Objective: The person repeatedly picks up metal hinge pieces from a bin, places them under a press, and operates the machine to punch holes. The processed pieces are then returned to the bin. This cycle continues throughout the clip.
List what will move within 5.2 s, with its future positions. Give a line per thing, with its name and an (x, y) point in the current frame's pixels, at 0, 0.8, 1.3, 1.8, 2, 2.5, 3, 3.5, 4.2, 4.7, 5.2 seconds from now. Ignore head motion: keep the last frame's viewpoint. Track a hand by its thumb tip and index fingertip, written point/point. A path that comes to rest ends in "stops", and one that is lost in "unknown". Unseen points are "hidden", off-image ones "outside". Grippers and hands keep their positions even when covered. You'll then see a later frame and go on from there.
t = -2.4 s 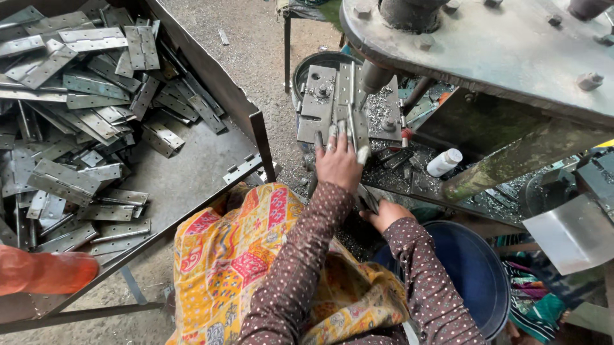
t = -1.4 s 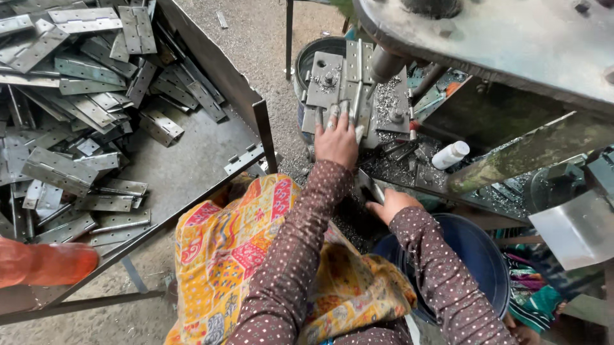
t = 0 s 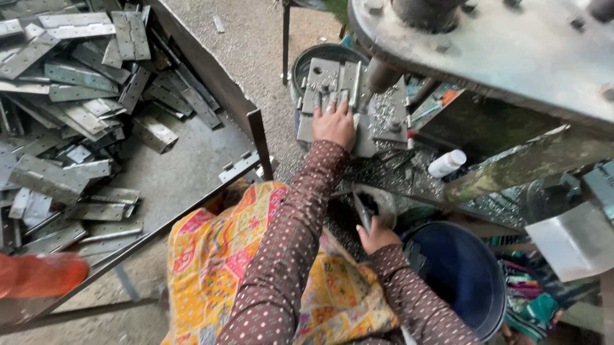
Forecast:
metal machine lever handle: (363, 213) (372, 203) (365, 197) (366, 202) (369, 192) (365, 203) (364, 208) (364, 211) (377, 215) (394, 204) (393, 198)
steel hinge: (354, 86) (365, 127) (347, 133) (353, 118) (354, 119) (354, 119) (351, 105) (357, 99) (358, 87) stops
steel hinge: (154, 133) (154, 133) (154, 133) (154, 133) (154, 133) (154, 133) (154, 133) (154, 133) (154, 133) (154, 133) (183, 162)
left hand: (348, 117)/(348, 116) (368, 145)/(367, 139) (354, 158)/(340, 141) (353, 151)/(346, 136) (349, 148)/(345, 138) (346, 146)/(344, 136) (344, 143)/(341, 135) (351, 138)/(349, 131) (349, 135)/(348, 129) (197, 125)/(187, 114) (206, 171)/(200, 164)
right hand: (357, 226)/(372, 223) (380, 201)/(387, 212) (372, 207)/(386, 208) (361, 217)/(377, 219) (364, 210)/(380, 213) (364, 217)/(380, 216) (359, 223)/(375, 219) (359, 227)/(375, 221) (370, 226)/(383, 222) (389, 218)/(408, 218) (389, 212)/(408, 214)

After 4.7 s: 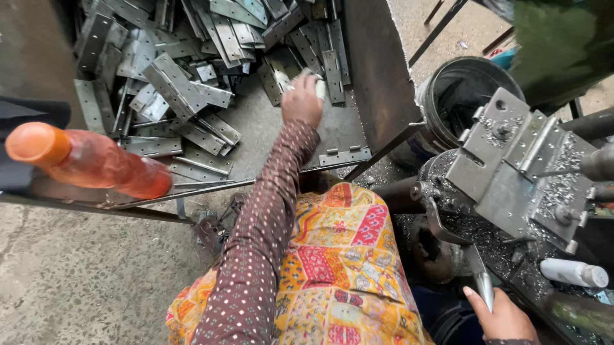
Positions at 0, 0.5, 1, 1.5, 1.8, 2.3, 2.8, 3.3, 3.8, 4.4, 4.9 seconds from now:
metal machine lever handle: (481, 278) (483, 271) (481, 272) (471, 266) (474, 270) (448, 269) (456, 256) (461, 257) (458, 258) (467, 267) (473, 287)
steel hinge: (535, 145) (535, 145) (535, 145) (535, 145) (535, 145) (544, 132) (551, 117) hidden hidden hidden hidden
steel hinge: (278, 77) (284, 124) (285, 147) (375, 181) (514, 203) (506, 180) (518, 163) (520, 158) (524, 148) (515, 164) (555, 221)
left hand: (316, 92)/(311, 77) (299, 142)/(296, 131) (279, 123)/(278, 111) (365, 203)/(380, 191) (497, 240)/(517, 222) (483, 207)/(484, 192) (494, 193)/(490, 183) (493, 193)/(490, 181) (495, 183)/(492, 174) (482, 206)/(484, 195) (537, 233)/(530, 225)
right hand: (470, 291)/(487, 299) (473, 285)/(489, 295) (469, 284)/(486, 298) (457, 281)/(475, 288) (458, 281)/(478, 289) (438, 277)/(453, 278) (441, 274)/(458, 277) (443, 275)/(463, 279) (442, 278)/(462, 283) (476, 276)/(480, 283) (517, 291)/(510, 290)

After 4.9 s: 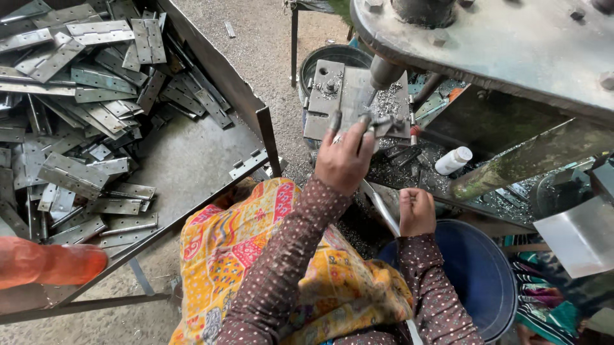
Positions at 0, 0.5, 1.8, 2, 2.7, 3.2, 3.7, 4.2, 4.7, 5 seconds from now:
metal machine lever handle: (380, 206) (378, 200) (376, 200) (375, 204) (372, 207) (374, 209) (388, 194) (415, 209) (420, 213) (422, 210)
steel hinge: (377, 125) (349, 129) (363, 109) (363, 96) (364, 97) (365, 84) stops
steel hinge: (213, 108) (213, 108) (213, 108) (213, 108) (213, 108) (213, 108) (213, 108) (227, 103) (227, 141) (229, 147)
left hand: (372, 138)/(366, 136) (353, 149)/(343, 136) (356, 142)/(354, 132) (360, 130)/(358, 123) (359, 134)/(358, 124) (358, 119)/(358, 114) (284, 138)/(274, 125) (232, 85)/(220, 73) (219, 132)/(210, 122) (195, 135)/(182, 128)
right hand: (403, 190)/(407, 194) (389, 197)/(397, 200) (372, 220)/(390, 211) (371, 220)/(390, 216) (368, 222)/(384, 210) (372, 223)/(389, 211) (384, 213)/(406, 210) (407, 225)/(423, 219) (414, 230)/(428, 227) (415, 228)/(430, 222)

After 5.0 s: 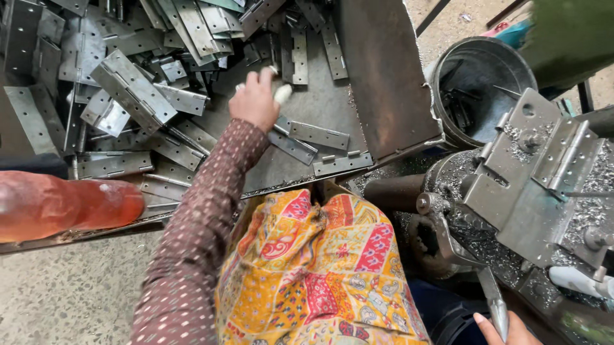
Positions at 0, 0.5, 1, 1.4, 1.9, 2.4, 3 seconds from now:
metal machine lever handle: (493, 299) (489, 289) (482, 274) (475, 277) (448, 271) stops
steel hinge: (567, 156) (567, 156) (567, 156) (567, 156) (587, 130) (571, 114) hidden
steel hinge: (294, 54) (302, 70) (388, 163) (557, 219) (555, 203) (545, 178) (563, 164)
steel hinge: (290, 142) (292, 165) stops
left hand: (282, 96)/(269, 78) (291, 87)/(283, 77) (353, 169)/(369, 160) (529, 271)/(552, 244) (504, 247)/(507, 225) (508, 209)/(504, 195) (525, 204)/(519, 192)
right hand: (477, 315)/(495, 315) (476, 306)/(492, 305) (468, 291)/(487, 295) (461, 297)/(482, 291) (440, 285)/(455, 284) stops

